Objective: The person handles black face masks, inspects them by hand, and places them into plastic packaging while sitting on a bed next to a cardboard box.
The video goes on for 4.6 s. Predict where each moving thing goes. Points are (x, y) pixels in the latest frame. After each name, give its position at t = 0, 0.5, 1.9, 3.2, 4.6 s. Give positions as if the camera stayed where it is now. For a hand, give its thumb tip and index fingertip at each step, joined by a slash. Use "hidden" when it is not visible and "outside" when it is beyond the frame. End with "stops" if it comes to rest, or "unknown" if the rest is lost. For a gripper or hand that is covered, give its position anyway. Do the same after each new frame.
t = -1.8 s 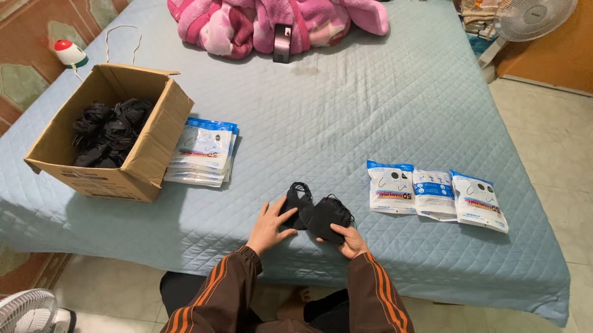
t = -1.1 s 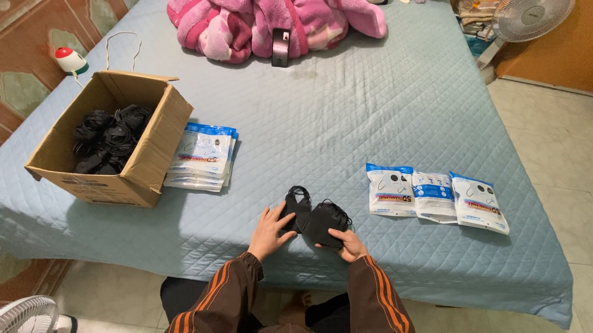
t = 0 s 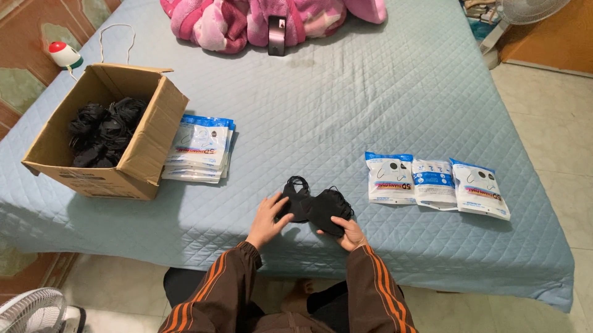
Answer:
left hand: (293, 215)/(288, 197) (309, 214)/(303, 197) (277, 208)/(279, 200) (313, 215)/(303, 194) (278, 208)/(277, 200)

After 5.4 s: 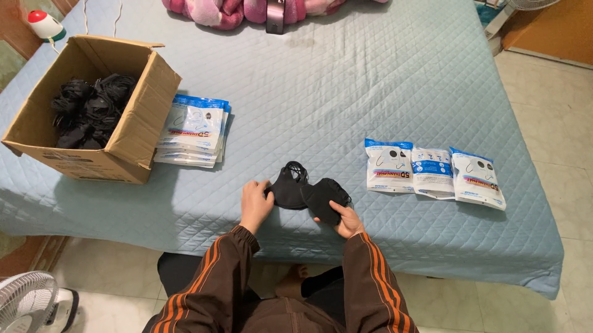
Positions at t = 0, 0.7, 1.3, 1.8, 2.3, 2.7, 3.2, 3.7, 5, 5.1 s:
black face mask: hidden hidden hidden hidden (314, 195) (291, 183) stops
left hand: (270, 192)/(268, 183) (289, 207)/(281, 180) (289, 197)/(276, 174) (307, 202)/(302, 180) (300, 192)/(303, 192) (273, 188)/(272, 180) (272, 192)/(271, 183) (291, 212)/(281, 177) stops
right hand: (329, 199)/(322, 195) (327, 202)/(319, 196) (330, 201)/(325, 191) (327, 203)/(324, 191) (328, 203)/(324, 192) (335, 197)/(333, 188) (333, 198)/(331, 190) (328, 202)/(324, 191) stops

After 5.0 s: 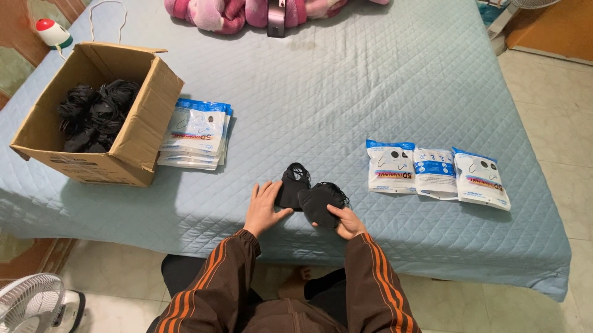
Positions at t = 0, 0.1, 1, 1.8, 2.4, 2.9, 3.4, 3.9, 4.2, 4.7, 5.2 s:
bunch of black face masks: (322, 204) (326, 202) (325, 201) (336, 193) (334, 195) (332, 197) (324, 202) stops
black face mask: hidden hidden hidden (297, 176) (292, 190) stops
left hand: (293, 211)/(281, 180) (292, 210)/(281, 181) (310, 205)/(304, 180) (276, 184)/(277, 176) (271, 191)/(272, 183) (296, 212)/(285, 177) (296, 212)/(285, 178) (296, 211)/(289, 180) (297, 211)/(293, 187) (296, 211)/(293, 186) (309, 200)/(298, 173)
right hand: (328, 205)/(320, 196) (331, 202)/(324, 193) (327, 207)/(323, 195) (339, 197)/(336, 190) (336, 198)/(332, 195) (334, 200)/(329, 195) (329, 204)/(322, 195) (328, 205)/(321, 197) (328, 206)/(322, 196) (334, 200)/(327, 195) (330, 205)/(324, 196)

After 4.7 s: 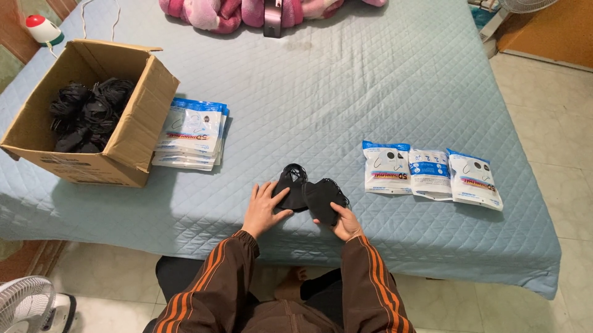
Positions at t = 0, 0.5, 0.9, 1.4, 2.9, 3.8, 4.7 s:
black face mask: hidden hidden hidden (312, 194) (293, 191) (293, 191) hidden
left hand: (293, 212)/(289, 187) (305, 201)/(295, 174) (307, 208)/(305, 183) (295, 191)/(297, 190) (291, 211)/(291, 190) (291, 203)/(284, 180) (298, 194)/(299, 194)

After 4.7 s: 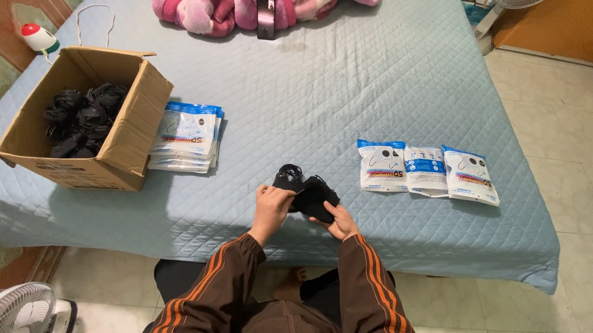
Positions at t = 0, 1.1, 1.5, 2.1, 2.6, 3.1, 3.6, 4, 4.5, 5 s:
bunch of black face masks: (322, 200) (324, 193) (317, 200) (318, 198) (317, 198) (326, 197) (325, 194) (318, 199) (309, 204) (308, 206)
black face mask: (309, 197) (288, 191) (288, 188) (288, 188) (288, 188) hidden hidden hidden hidden hidden
black face mask: hidden hidden hidden hidden hidden (300, 181) (286, 189) stops
left hand: (294, 195)/(295, 194) (273, 196)/(269, 182) (285, 209)/(282, 186) (284, 206)/(277, 182) (298, 197)/(292, 181) (281, 186)/(282, 179) (267, 195)/(267, 186) (278, 199)/(266, 176) (283, 212)/(270, 179) (284, 211)/(270, 179)
right hand: (325, 201)/(319, 196) (332, 196)/(326, 196) (322, 201)/(314, 199) (323, 202)/(317, 196) (321, 205)/(318, 195) (329, 198)/(324, 193) (333, 195)/(327, 195) (322, 199)/(315, 199) (313, 206)/(307, 204) (311, 208)/(306, 204)

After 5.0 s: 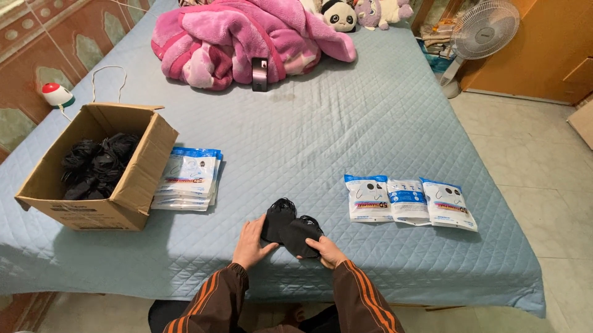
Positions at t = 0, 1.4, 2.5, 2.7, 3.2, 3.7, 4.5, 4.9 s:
bunch of black face masks: (302, 237) (304, 237) (310, 236) (309, 237) (320, 240) (317, 232) (317, 233) (312, 237)
black face mask: hidden hidden hidden hidden (300, 221) (282, 227) (282, 226) (285, 220)
left hand: (279, 244)/(265, 212) (280, 245)/(268, 215) (292, 233)/(284, 215) (293, 234)/(289, 223) (281, 220)/(283, 214) (265, 231)/(266, 222) (259, 222)/(262, 221) (294, 230)/(288, 217)
right hand: (305, 238)/(300, 236) (307, 238)/(303, 234) (314, 239)/(311, 234) (312, 241)/(311, 234) (321, 233)/(316, 232) (328, 230)/(321, 229) (324, 233)/(319, 231) (316, 238)/(315, 231)

